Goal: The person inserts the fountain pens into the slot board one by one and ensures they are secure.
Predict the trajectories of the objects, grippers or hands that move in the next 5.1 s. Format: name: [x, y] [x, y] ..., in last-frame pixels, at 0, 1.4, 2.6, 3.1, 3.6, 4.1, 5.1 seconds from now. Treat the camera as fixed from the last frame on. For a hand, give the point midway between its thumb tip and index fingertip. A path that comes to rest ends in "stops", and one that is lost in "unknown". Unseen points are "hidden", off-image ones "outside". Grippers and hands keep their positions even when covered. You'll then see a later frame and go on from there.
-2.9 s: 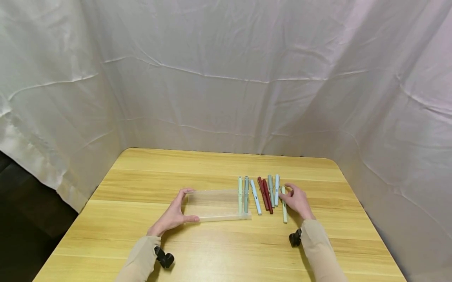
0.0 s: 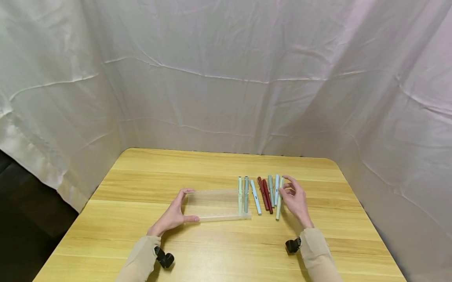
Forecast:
light green fountain pen: [280, 200] [261, 193] [245, 193] [240, 195] [238, 196] stops
right hand: [282, 183] [264, 178] [249, 179] [243, 181] [239, 182] [236, 184] [235, 187]

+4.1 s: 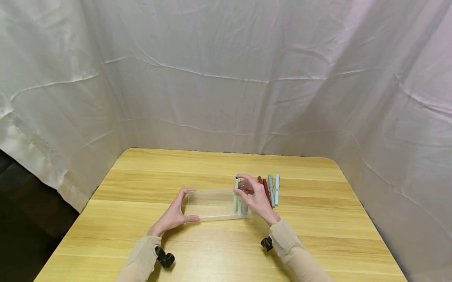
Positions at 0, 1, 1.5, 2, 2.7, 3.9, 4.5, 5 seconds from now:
right hand: [236, 184] [235, 186] [234, 185] [233, 184] [240, 183] [268, 180] [273, 180] [272, 183]

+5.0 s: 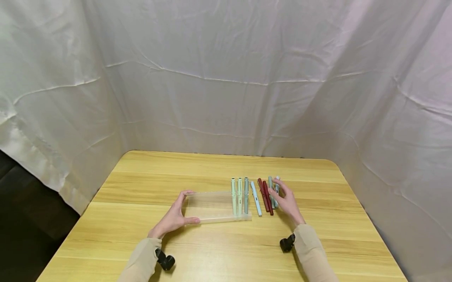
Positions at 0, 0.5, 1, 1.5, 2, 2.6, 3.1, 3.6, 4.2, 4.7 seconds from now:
light blue fountain pen: [278, 190] [277, 191] [277, 192] [278, 196] [279, 198] [279, 202] stops
right hand: [272, 185] [273, 186] [274, 188] [277, 193] [280, 189] [278, 193] [278, 189] [280, 190] stops

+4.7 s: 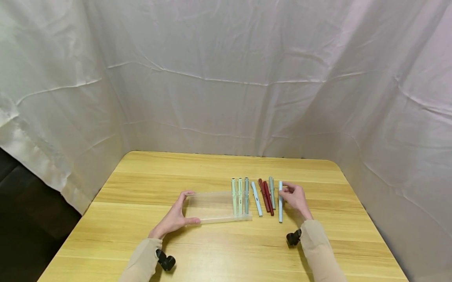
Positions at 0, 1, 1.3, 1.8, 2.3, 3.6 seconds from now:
light blue fountain pen: [280, 202] [280, 202] [279, 201] [274, 199] [272, 198] [263, 194]
right hand: [282, 189] [279, 185] [278, 184] [277, 181] [275, 180] [266, 180]

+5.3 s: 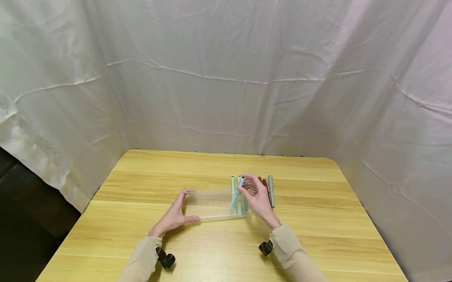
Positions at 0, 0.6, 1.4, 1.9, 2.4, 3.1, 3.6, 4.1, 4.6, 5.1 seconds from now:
right hand: [241, 182] [236, 187] [231, 189] [229, 188] [228, 185] [228, 184] [228, 183] [231, 184] [242, 186] [255, 186]

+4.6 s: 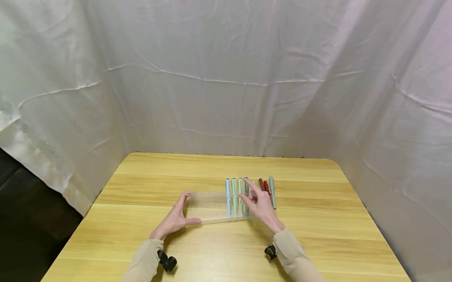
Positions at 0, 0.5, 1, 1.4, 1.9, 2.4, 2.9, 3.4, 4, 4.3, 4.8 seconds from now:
right hand: [242, 187] [255, 188] [263, 187] [266, 188] [268, 188] [270, 188] [272, 189] [274, 191] [274, 193] [274, 193] [275, 196]

